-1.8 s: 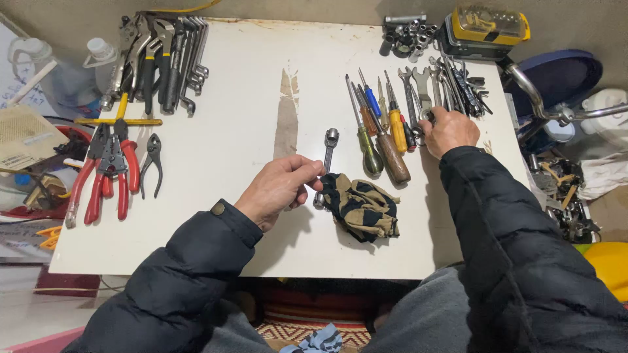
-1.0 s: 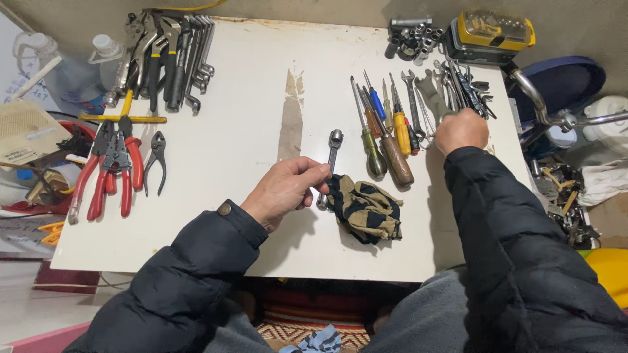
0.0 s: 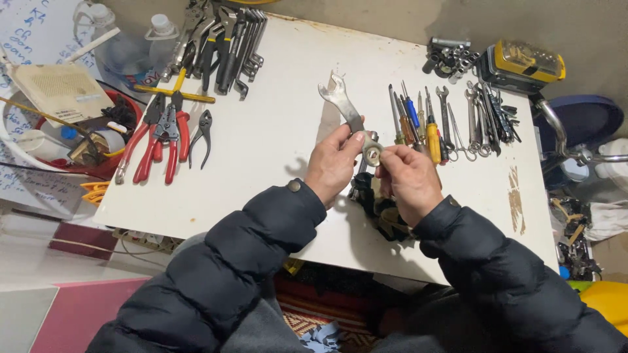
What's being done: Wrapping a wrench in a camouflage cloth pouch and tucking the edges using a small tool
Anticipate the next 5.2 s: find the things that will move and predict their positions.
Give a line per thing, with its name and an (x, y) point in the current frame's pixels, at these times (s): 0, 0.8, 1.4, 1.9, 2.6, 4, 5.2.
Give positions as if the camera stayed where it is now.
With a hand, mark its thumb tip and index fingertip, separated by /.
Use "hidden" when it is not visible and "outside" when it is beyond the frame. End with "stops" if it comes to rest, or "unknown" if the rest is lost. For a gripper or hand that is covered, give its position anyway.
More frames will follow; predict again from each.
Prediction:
flat gray open-end wrench: (352, 118) (361, 125) (379, 139) (386, 144) (383, 137) (386, 136) hidden
camouflage cloth: (385, 214) (386, 206) (425, 143) (411, 147) (413, 160) (411, 171) (398, 154)
left hand: (360, 134)/(360, 117) (356, 139)/(369, 137) (369, 140)/(378, 159) (395, 146)/(384, 155) (400, 157)/(386, 157) (408, 147)/(394, 159) (380, 134)/(393, 181)
right hand: (383, 152)/(375, 156) (397, 227)/(399, 204) (445, 123)/(444, 122) (416, 133)/(409, 139) (438, 155)/(441, 151) (427, 168)/(432, 163) (398, 170)/(393, 141)

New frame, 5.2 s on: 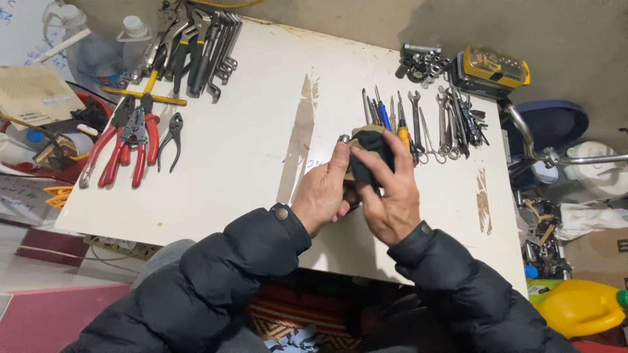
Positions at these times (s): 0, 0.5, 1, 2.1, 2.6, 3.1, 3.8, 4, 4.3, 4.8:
flat gray open-end wrench: hidden (335, 177) (354, 171) hidden (346, 176) (350, 171) (354, 171) (353, 171) (355, 175) (360, 176)
camouflage cloth: (368, 160) (360, 169) (372, 175) (359, 183) (361, 184) (359, 184) (371, 184) (358, 183) (369, 181) (372, 179)
left hand: (343, 141)/(359, 187) (328, 142)/(343, 190) (338, 153)/(352, 188) (341, 147)/(349, 185) (339, 148)/(348, 185) (340, 148)/(350, 180) (343, 153)/(351, 188) (342, 151)/(347, 193) (347, 157)/(352, 192) (358, 166)/(359, 195)
right hand: (363, 176)/(356, 148) (366, 169)/(358, 145) (388, 144)/(393, 131) (365, 174)/(362, 152) (363, 169)/(365, 153) (356, 178)/(357, 154) (376, 155)/(381, 143) (358, 180)/(362, 159) (376, 154)/(381, 139) (378, 151)/(382, 136)

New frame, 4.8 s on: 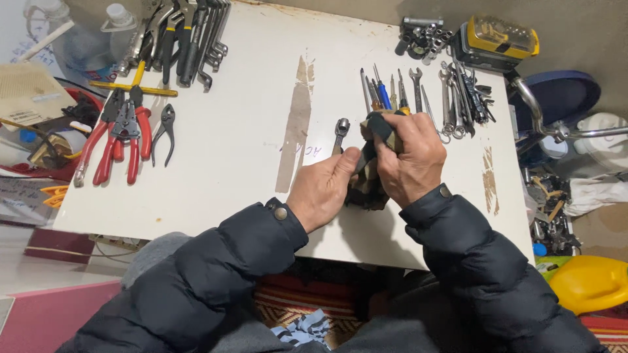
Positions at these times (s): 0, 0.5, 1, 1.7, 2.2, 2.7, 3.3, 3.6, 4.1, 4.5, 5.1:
flat gray open-end wrench: (358, 160) (363, 161) (361, 161) (357, 161) (351, 157) (344, 152) (345, 152) (349, 160) (348, 161) (359, 164) (362, 166)
camouflage cloth: (371, 163) (375, 162) (368, 162) (375, 159) (352, 164) (369, 157) (379, 151) (371, 159) (371, 153) (392, 156) (386, 159)
left hand: (356, 149)/(358, 180) (357, 148)/(360, 177) (349, 142)/(358, 173) (347, 141)/(349, 188) (331, 129)/(347, 164) (331, 128)/(349, 166) (331, 127)/(351, 166) (340, 136)/(352, 173) (341, 133)/(351, 175) (347, 137)/(360, 182) (352, 138)/(363, 184)
right hand: (376, 133)/(380, 117) (380, 130)/(382, 112) (375, 147)/(377, 125) (387, 131)/(390, 116) (359, 168)/(353, 138) (382, 149)/(383, 123) (399, 135)/(399, 111) (382, 144)/(382, 122) (376, 149)/(368, 127) (400, 128)/(407, 104) (397, 133)/(397, 111)

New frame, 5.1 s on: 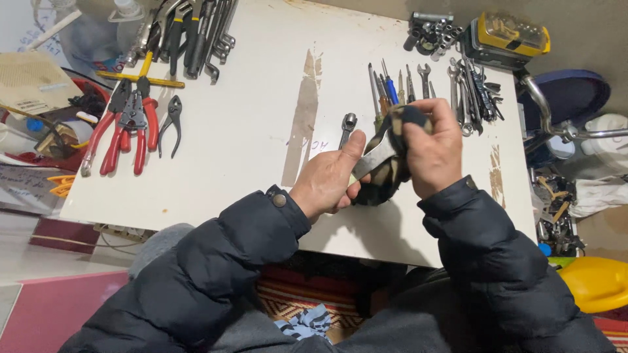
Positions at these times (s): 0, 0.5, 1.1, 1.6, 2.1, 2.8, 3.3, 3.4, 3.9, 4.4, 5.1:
flat gray open-end wrench: (369, 161) (366, 165) (355, 148) (353, 155) (353, 155) (353, 155) hidden hidden hidden (353, 148) (354, 154)
camouflage cloth: (392, 155) (389, 158) (393, 152) (381, 154) (352, 164) (350, 168) (360, 168) (363, 165) (360, 169) (379, 157) (389, 152)
left hand: (360, 132)/(369, 179) (359, 129)/(371, 179) (341, 119)/(354, 153) (341, 116)/(360, 151) (332, 117)/(355, 151) (328, 114)/(348, 152) (331, 119)/(355, 140) (335, 122)/(355, 148) (346, 132)/(329, 153) (333, 129)/(353, 140) (334, 125)/(348, 149)
right hand: (405, 128)/(406, 106) (392, 136)/(393, 117) (405, 134)/(403, 111) (395, 141)/(393, 113) (368, 162)/(351, 143) (365, 166)/(342, 157) (368, 168)/(358, 143) (371, 169)/(362, 138) (381, 167)/(356, 135) (403, 134)/(392, 103) (415, 138)/(404, 114)

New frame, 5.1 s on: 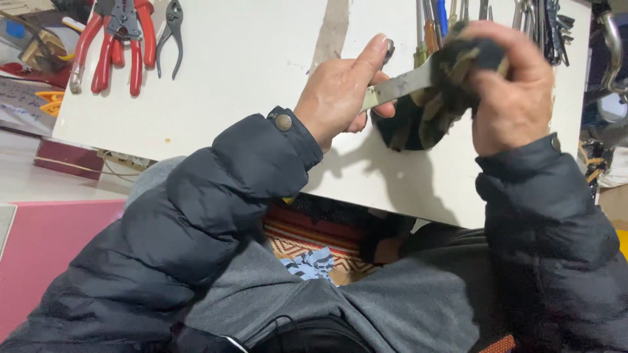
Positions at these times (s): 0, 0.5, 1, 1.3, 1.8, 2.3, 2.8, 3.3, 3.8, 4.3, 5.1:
flat gray open-end wrench: (397, 87) (404, 100) (390, 112) (399, 97) (395, 94) (392, 92) (388, 89) (388, 85) (377, 92) (383, 91) (391, 83)
camouflage cloth: (439, 90) (437, 102) (416, 118) (437, 101) (394, 110) (396, 98) (379, 124) (378, 114) (403, 108) (404, 106) (413, 104)
left hand: (383, 42)/(387, 83) (392, 47)/(389, 100) (397, 48)/(387, 111) (387, 30)/(387, 95) (380, 43)/(390, 97) (372, 12)/(398, 89) (371, 26)/(395, 91) (353, 16)/(387, 90) (375, 27)/(387, 78) (377, 62)/(382, 83) (380, 61)/(386, 83)
right hand: (476, 73)/(472, 37) (466, 64)/(457, 44) (420, 89)/(413, 75) (473, 52)/(486, 43) (397, 109)/(388, 86) (404, 95)/(402, 73) (380, 118)/(362, 94) (384, 111)/(371, 91) (433, 98)/(415, 62) (429, 92)/(418, 54) (448, 92)/(439, 53)

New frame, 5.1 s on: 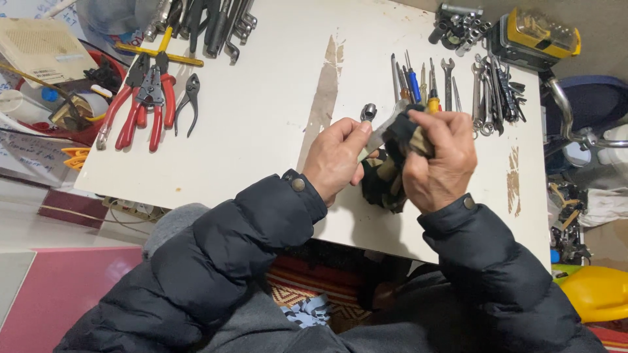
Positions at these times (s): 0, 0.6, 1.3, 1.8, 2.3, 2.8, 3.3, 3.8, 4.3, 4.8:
flat gray open-end wrench: (375, 140) (377, 137) (379, 132) (377, 135) (374, 137) (383, 144) (385, 145) (383, 139) (409, 128) (410, 113)
camouflage cloth: (394, 157) (380, 162) (365, 164) (377, 159) (401, 152) (402, 150) (401, 152) (398, 150) (417, 149) (419, 139)
left hand: (365, 123)/(371, 140) (361, 112)/(371, 140) (351, 103)/(369, 137) (362, 103)/(373, 141) (358, 103)/(370, 139) (377, 128)/(374, 148) (383, 144)/(377, 144) (383, 143)/(376, 143) (392, 139)/(385, 139) (397, 128)/(390, 130)
right hand: (423, 147)/(412, 117) (400, 155)/(386, 131) (378, 157)/(364, 139) (391, 150)/(377, 127) (430, 132)/(425, 102) (432, 118)/(428, 97) (406, 130)/(408, 102) (402, 137)/(403, 99) (444, 94)/(459, 80) (429, 116)/(448, 81)

